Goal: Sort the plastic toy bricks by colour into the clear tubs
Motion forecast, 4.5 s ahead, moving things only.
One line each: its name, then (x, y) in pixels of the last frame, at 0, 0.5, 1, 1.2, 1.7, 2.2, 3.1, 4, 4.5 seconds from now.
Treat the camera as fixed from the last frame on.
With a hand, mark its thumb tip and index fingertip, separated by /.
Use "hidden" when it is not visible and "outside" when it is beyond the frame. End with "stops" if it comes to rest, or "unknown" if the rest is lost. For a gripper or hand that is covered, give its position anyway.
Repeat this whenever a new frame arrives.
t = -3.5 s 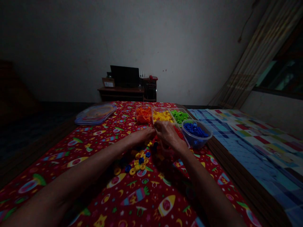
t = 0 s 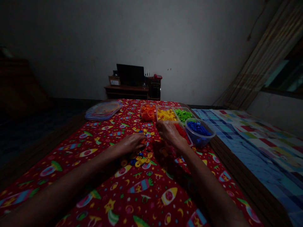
left hand: (145, 145)/(144, 144) (147, 111)/(146, 110) (147, 99)/(146, 96) (143, 103)/(142, 100) (130, 131)/(132, 130) (130, 134)/(134, 134) (132, 137)/(135, 139) (131, 136)/(136, 134) (130, 134)/(134, 134)
right hand: (162, 130)/(158, 132) (154, 131)/(151, 135) (149, 144)/(145, 143) (148, 148)/(146, 149) (150, 140)/(153, 144) (173, 118)/(173, 122) (173, 141)/(174, 139) (145, 129)/(144, 128) (151, 132)/(151, 132)

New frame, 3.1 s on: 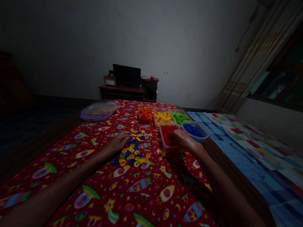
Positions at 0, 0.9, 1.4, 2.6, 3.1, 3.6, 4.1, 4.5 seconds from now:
left hand: (131, 137)/(133, 140) (129, 136)/(134, 135) (128, 135)/(132, 135) (122, 133)/(127, 130) (123, 134)/(128, 131) (123, 134)/(127, 132) (124, 134)/(128, 134) (124, 139)/(128, 137)
right hand: (171, 141)/(171, 140) (143, 130)/(142, 129) (149, 134)/(148, 133) (131, 133)/(133, 132) (129, 138)/(132, 137) unknown

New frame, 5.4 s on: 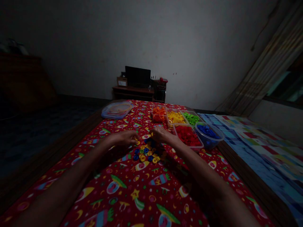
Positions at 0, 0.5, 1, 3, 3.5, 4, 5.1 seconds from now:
handful of yellow bricks: (144, 149) (144, 149) (150, 148) hidden (162, 120) (177, 115) hidden
left hand: (137, 143)/(138, 142) (138, 142)/(140, 141) (148, 146)/(150, 145) unknown
right hand: (154, 136)/(152, 136) (159, 135)/(154, 133) (160, 140)/(158, 139) (147, 127)/(144, 132) (162, 116)/(162, 116) (175, 101)/(176, 101) (162, 153)/(156, 146)

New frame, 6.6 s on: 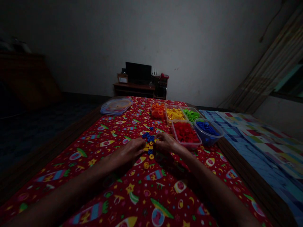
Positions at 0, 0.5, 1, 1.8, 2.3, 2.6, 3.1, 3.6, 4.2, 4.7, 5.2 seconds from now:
handful of round yellow bricks: (156, 141) hidden hidden hidden hidden hidden (162, 128) (173, 108) hidden hidden hidden
handful of round yellow bricks: (146, 148) hidden hidden hidden (143, 147) (142, 142) (142, 141) (139, 138) (135, 136) (135, 134) (135, 132)
left hand: (144, 149)/(144, 150) (146, 151)/(148, 148) (144, 151)/(148, 148) (144, 151)/(142, 151) (141, 149)/(142, 151) (144, 143)/(144, 144) (145, 144)/(145, 146) (140, 176)/(145, 167) (137, 139)/(138, 140) (139, 140)/(141, 138) (140, 134)/(139, 134)
right hand: (155, 143)/(154, 143) (154, 148)/(153, 149) (155, 148)/(151, 145) (148, 152)/(144, 147) (151, 135)/(152, 137) (151, 130)/(153, 137) (156, 128)/(159, 131) (173, 104)/(173, 106) (150, 141)/(153, 145) (149, 147)/(153, 146) (152, 154)/(149, 155)

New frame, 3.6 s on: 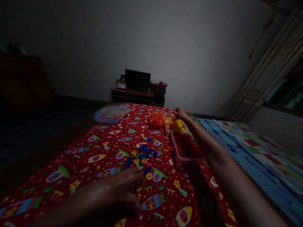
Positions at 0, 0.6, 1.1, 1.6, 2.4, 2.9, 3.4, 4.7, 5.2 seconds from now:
handful of round yellow bricks: (135, 152) (132, 148) (132, 147) (132, 145) (153, 158) (168, 122) (175, 120) hidden hidden
left hand: (135, 203)/(141, 189) (134, 154)/(134, 154) (136, 154)/(137, 151) (137, 148)/(136, 147) (154, 154)/(158, 152) (133, 139)/(136, 139) (133, 144)/(135, 144) (139, 145)/(137, 149) (134, 154)/(134, 152)
right hand: (173, 113)/(174, 115) (148, 156)/(152, 161) (147, 162)/(152, 162) (150, 172)/(147, 174) (154, 143)/(150, 149) (165, 121)/(167, 125) unknown

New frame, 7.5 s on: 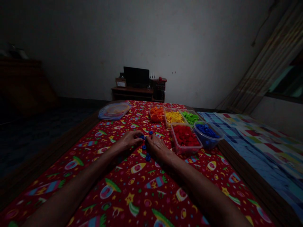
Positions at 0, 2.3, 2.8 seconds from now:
handful of blue bricks: (144, 141) (207, 130) (207, 130)
left hand: (143, 140)/(144, 138) (143, 148)/(149, 147) unknown
right hand: (148, 147)/(146, 143) (167, 129)/(167, 135) (146, 140)/(146, 143)

